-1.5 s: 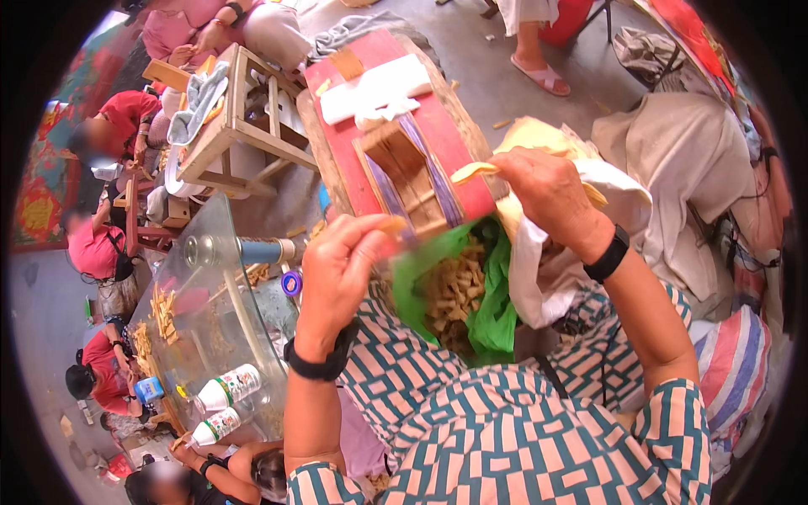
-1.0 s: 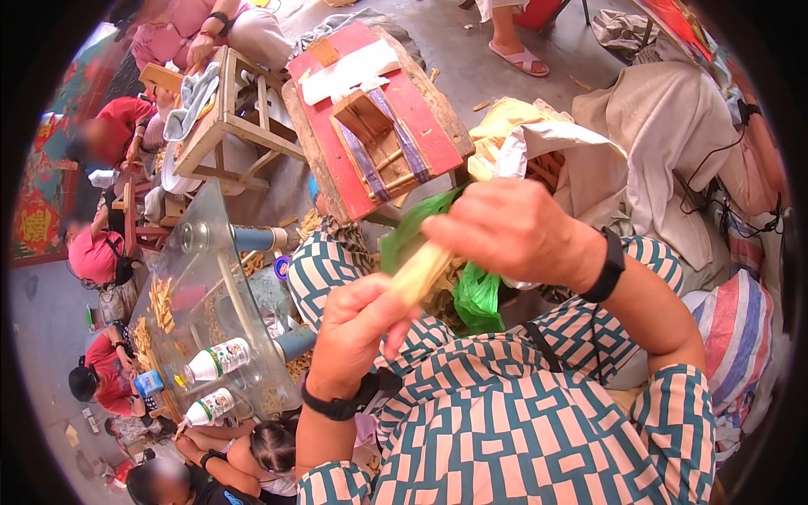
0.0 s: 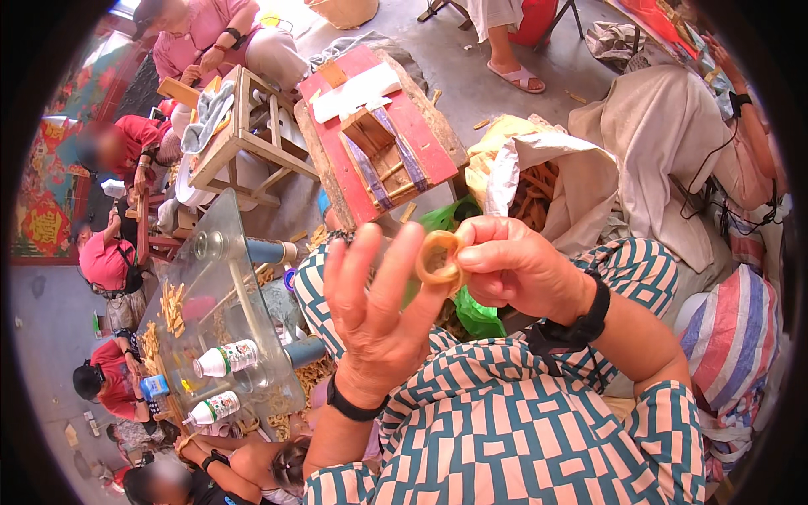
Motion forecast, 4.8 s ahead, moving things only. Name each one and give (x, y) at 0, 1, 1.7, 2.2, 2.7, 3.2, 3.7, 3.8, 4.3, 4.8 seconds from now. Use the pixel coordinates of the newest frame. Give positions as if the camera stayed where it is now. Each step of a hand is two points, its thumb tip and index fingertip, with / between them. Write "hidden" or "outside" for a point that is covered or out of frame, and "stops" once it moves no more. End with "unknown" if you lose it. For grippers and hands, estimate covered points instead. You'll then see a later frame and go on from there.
yellow tofu skin strip: (439, 259) (451, 281) (441, 293) (442, 286) (443, 279) (377, 150) (441, 135) (454, 125) hidden hidden
yellow tofu skin knot: hidden hidden hidden hidden hidden hidden (355, 188) (362, 217) (388, 261) hidden
left hand: (431, 287)/(436, 270) (450, 305)/(444, 286) (409, 291)/(408, 295) (462, 317)/(457, 279) (434, 289)/(436, 275) (355, 167)/(355, 162) (345, 197)/(356, 193) (344, 208)/(365, 202) (384, 263)/(380, 252) (398, 277)/(390, 250)
right hand: (468, 247)/(460, 263) (457, 288)/(429, 263) (470, 312)/(464, 310) (489, 303)/(492, 301) (478, 274)/(464, 268) (388, 135)/(388, 137) (447, 131)/(442, 130) (462, 122)/(453, 123) (383, 160)/(369, 136) (541, 207)/(541, 208)

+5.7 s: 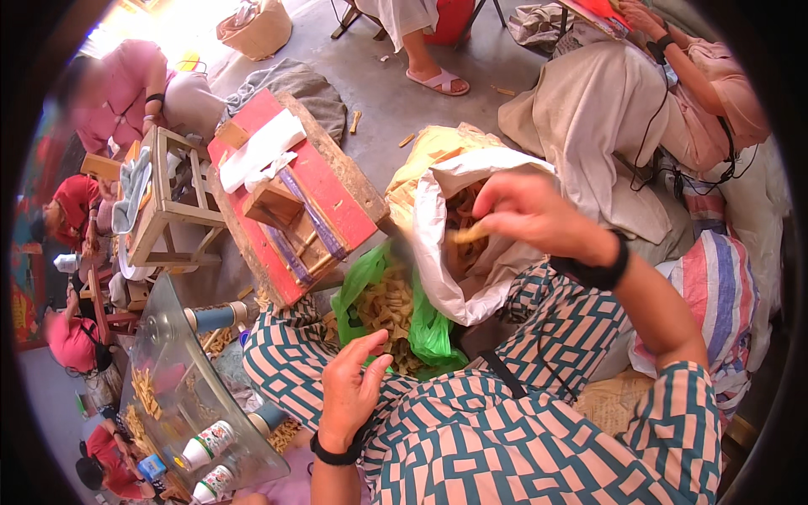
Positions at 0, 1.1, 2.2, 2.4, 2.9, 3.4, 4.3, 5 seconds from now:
long yellow tofu skin strip: (470, 234) (422, 348) (380, 368) (371, 366) (385, 395) (357, 378) (353, 362) (357, 374)
left hand: (387, 357)/(382, 334) (323, 436)/(328, 426) (359, 376)/(360, 368) (351, 388)/(344, 362) (360, 411)/(380, 415) (372, 417)/(373, 406) (326, 369)/(319, 363) (342, 380)/(343, 382)
right hand: (485, 223)/(477, 217) (524, 211)/(528, 194) (404, 384)/(370, 356) (397, 363)/(375, 347) (412, 363)/(387, 355) (390, 398)/(383, 405) (353, 370)/(357, 358) (366, 369)/(332, 340)

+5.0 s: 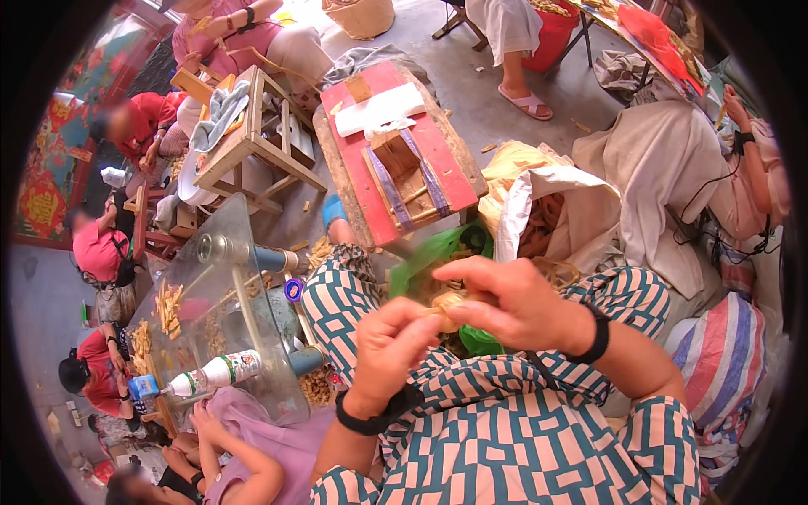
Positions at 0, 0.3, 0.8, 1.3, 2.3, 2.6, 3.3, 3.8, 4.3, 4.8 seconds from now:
long yellow tofu skin strip: (446, 309) (450, 305) (468, 321) (426, 196) (471, 179) (493, 165) (501, 151) (527, 169) (520, 204) (452, 274)
yellow tofu skin knot: hidden hidden hidden hidden (315, 349) (234, 449) (239, 298) (275, 166) (389, 275) hidden
left hand: (426, 316)/(424, 319) (392, 299)/(405, 303) (461, 335)/(462, 320) (392, 222)/(396, 218) (300, 336)/(308, 327) (214, 455)/(212, 431) unknown
right hand: (459, 304)/(440, 269) (487, 306)/(491, 297) (494, 324)/(495, 315) (470, 189)/(465, 185) (479, 195)/(477, 190) (498, 188)/(490, 190) (505, 168)/(504, 171) (533, 183)/(534, 183) (521, 221)/(517, 216) (479, 258)/(455, 245)

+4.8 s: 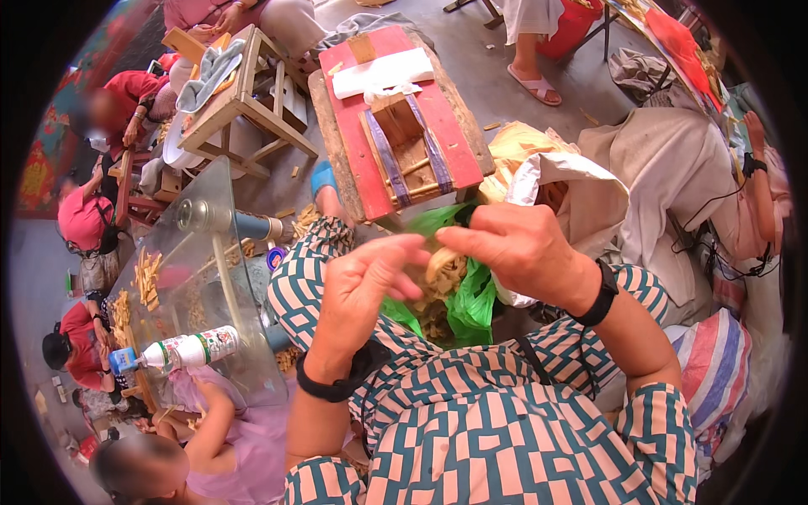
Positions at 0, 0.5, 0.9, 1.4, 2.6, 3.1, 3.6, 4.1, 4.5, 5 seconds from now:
long yellow tofu skin strip: (443, 265) (405, 294) (466, 303) (463, 310) (446, 281) (474, 289) (406, 133) (430, 233) (399, 247) (464, 252)
left hand: (395, 246)/(413, 239) (279, 387)/(357, 394) (473, 342)/(481, 321) (433, 298)/(438, 287) (387, 278)/(382, 257) (449, 297)/(451, 283) (365, 142)/(365, 138) (424, 234)/(438, 252) (320, 369)/(393, 362) (457, 293)/(467, 280)
right hand: (476, 250)/(449, 233) (484, 270)/(473, 252) (475, 319)/(462, 328) (480, 301)/(481, 302) (495, 301)/(503, 299) (510, 294)/(516, 289) (436, 133)/(449, 131) (464, 231)/(442, 207) (476, 260)/(464, 242) (481, 259)/(472, 271)

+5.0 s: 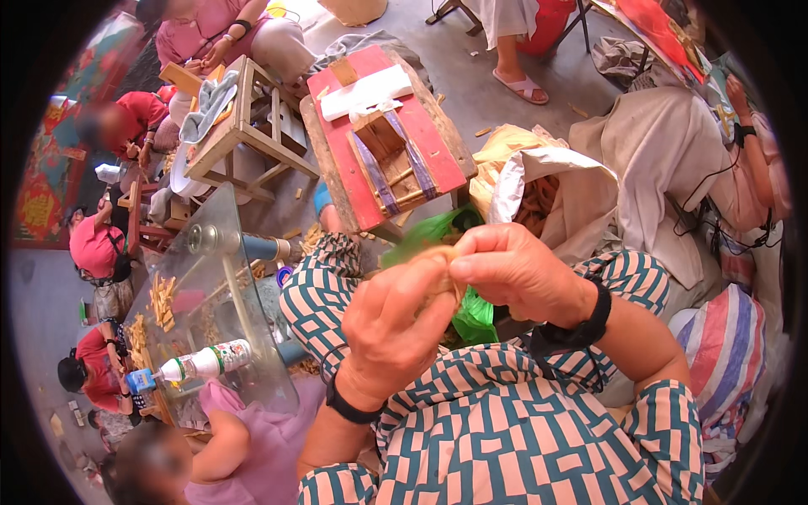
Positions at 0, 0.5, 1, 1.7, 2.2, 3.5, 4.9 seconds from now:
long yellow tofu skin strip: (444, 259) (450, 270) (429, 273) (462, 282) (412, 194) (426, 291) (455, 265)
left hand: (444, 299)/(451, 285) (433, 305)/(438, 293) (390, 273)/(391, 271) (456, 292)/(456, 253) (381, 211)/(385, 199) (439, 350)/(433, 328) (456, 294)/(458, 283)
right hand: (458, 263)/(452, 275) (448, 270)/(433, 249) (459, 271)/(443, 243) (495, 285)/(500, 285) (455, 185)/(451, 180) (464, 314)/(460, 309) (455, 265)/(446, 248)

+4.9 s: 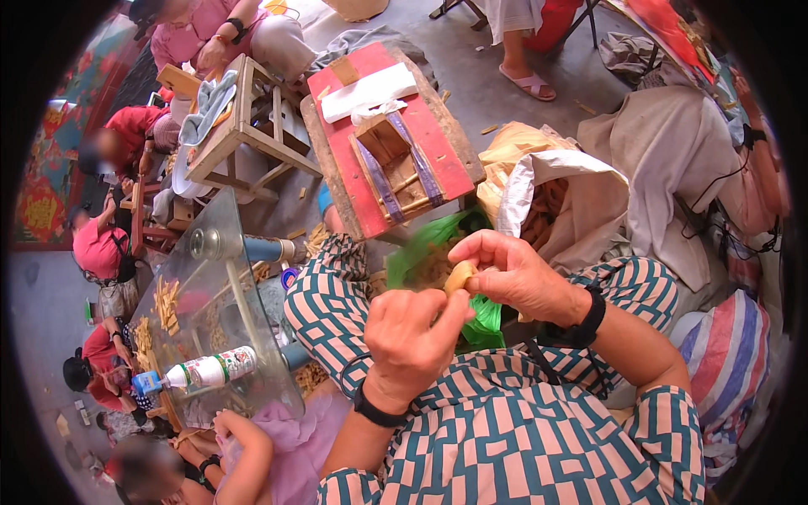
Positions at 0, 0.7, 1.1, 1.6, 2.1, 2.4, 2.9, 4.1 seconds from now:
long yellow tofu skin strip: (461, 278) (448, 293) (462, 287) (421, 202) (441, 157) (444, 257) (426, 293) (423, 316)
left hand: (462, 307)/(464, 297) (403, 281)/(411, 285) (449, 300)/(456, 272) (391, 219)/(393, 201) (368, 202)/(370, 192) (392, 241)/(418, 244) (372, 352)/(395, 342) (415, 323)/(403, 309)
right hand: (461, 278)/(451, 259) (491, 300)/(489, 296) (472, 296)/(487, 287) (462, 195)/(464, 189) (459, 165)/(465, 161) (470, 244)/(454, 226) (488, 268)/(468, 254) (436, 313)/(425, 316)

